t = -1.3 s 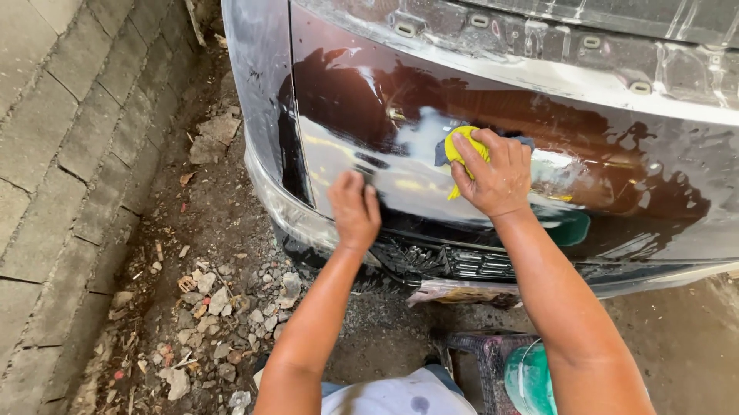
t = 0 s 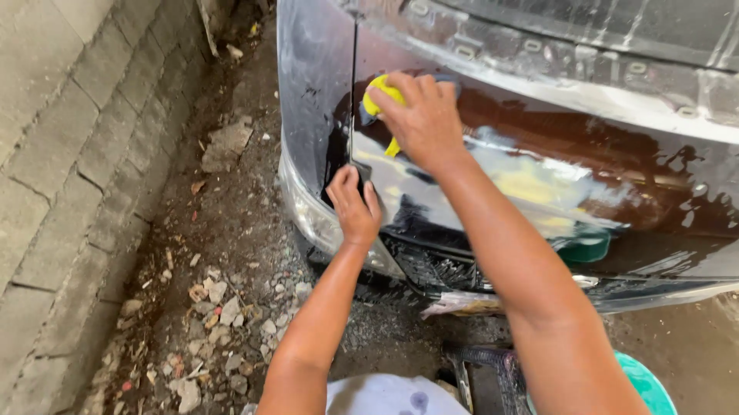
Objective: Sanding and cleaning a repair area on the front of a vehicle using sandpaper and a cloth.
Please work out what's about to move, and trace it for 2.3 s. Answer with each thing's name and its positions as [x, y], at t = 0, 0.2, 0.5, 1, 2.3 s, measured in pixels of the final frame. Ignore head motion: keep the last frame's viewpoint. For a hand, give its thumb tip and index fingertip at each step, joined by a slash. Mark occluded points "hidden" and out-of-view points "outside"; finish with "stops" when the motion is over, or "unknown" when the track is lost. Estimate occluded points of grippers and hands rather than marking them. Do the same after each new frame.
yellow and gray cloth: [388, 98] [423, 107] [466, 116] [468, 116] [587, 165]
dark sandpaper block: [359, 176] [356, 158] [350, 191] [351, 198] [428, 201]
left hand: [369, 184]/[354, 168] [363, 164]/[349, 146] [356, 197]/[345, 184] [361, 199]/[346, 185] [425, 209]/[430, 197]
right hand: [384, 116]/[373, 90] [416, 129]/[410, 102] [454, 135]/[453, 106] [456, 133]/[457, 104] [564, 176]/[592, 149]

